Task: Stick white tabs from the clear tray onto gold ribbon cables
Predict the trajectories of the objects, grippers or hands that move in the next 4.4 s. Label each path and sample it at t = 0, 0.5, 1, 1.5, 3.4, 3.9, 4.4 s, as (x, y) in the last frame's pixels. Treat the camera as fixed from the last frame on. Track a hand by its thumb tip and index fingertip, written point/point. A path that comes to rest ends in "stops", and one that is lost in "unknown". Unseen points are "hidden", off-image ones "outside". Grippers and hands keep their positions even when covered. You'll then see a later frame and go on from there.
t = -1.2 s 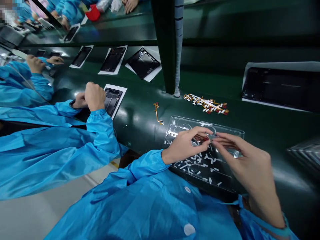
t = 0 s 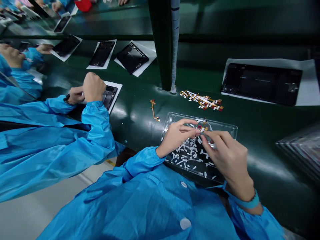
gold ribbon cable: (201, 129) (200, 133) (170, 134) (139, 127) (139, 115) stops
left hand: (202, 132)/(198, 124) (198, 135)/(198, 123) (167, 132)/(164, 114) (131, 121)/(129, 113) (156, 141)/(163, 141) (194, 133)/(197, 129) (198, 130)/(199, 128)
right hand: (204, 139)/(206, 135) (209, 136)/(209, 138) (164, 127)/(164, 129) (125, 122)/(131, 123) unknown

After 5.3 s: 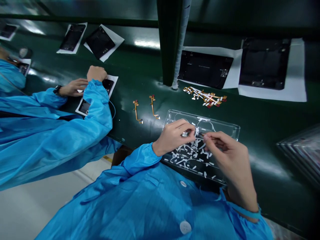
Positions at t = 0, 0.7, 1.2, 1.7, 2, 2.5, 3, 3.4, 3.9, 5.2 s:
gold ribbon cable: (200, 135) (206, 139) (201, 140) (196, 136) (191, 134) (196, 132) (211, 143) (208, 141) (208, 137) (200, 133)
left hand: (191, 131)/(194, 132) (200, 142)/(204, 137) (197, 139)/(198, 138) (194, 132)/(194, 133) (185, 124)/(186, 122) (195, 140)/(194, 139) (185, 131)/(185, 132) (213, 146)/(213, 140) (205, 139)/(206, 135) unknown
right hand: (204, 139)/(202, 138) (209, 141)/(206, 140) (203, 141)/(200, 140) (197, 143)/(196, 141) (197, 147)/(196, 145) (197, 147)/(192, 139) (235, 153)/(230, 146) (213, 152)/(218, 123) (211, 143)/(209, 137) (203, 137)/(204, 139)

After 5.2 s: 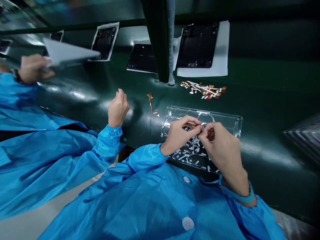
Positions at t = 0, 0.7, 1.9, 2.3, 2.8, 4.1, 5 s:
gold ribbon cable: (202, 127) (205, 123) (192, 129) (145, 111) (131, 106) (137, 107) (137, 107)
gold ribbon cable: hidden hidden hidden hidden hidden (209, 95) (199, 122)
right hand: (204, 131)/(206, 133) (204, 130)/(206, 125) (199, 135)/(198, 125) (141, 105)/(146, 105) (187, 88)/(190, 82) (211, 101)/(213, 99) (203, 126)/(204, 125)

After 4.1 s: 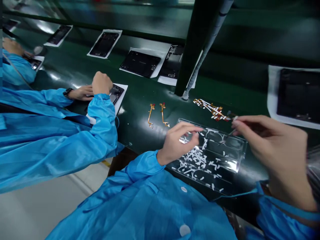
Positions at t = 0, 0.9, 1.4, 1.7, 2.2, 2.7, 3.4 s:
gold ribbon cable: (230, 118) (215, 141) (216, 140) (215, 142) (220, 141) (211, 139) (213, 144)
left hand: (194, 134)/(201, 133) (205, 140)/(209, 137) (212, 142)/(213, 139) (210, 143)/(211, 140) (200, 140)/(204, 138) (202, 133)/(203, 133) (212, 145)/(211, 144)
right hand: (233, 124)/(233, 123) (221, 146)/(219, 145) (220, 144)/(217, 143) (217, 146)/(214, 145) (223, 145)/(221, 147) (215, 151)/(213, 150) (213, 152)/(208, 147)

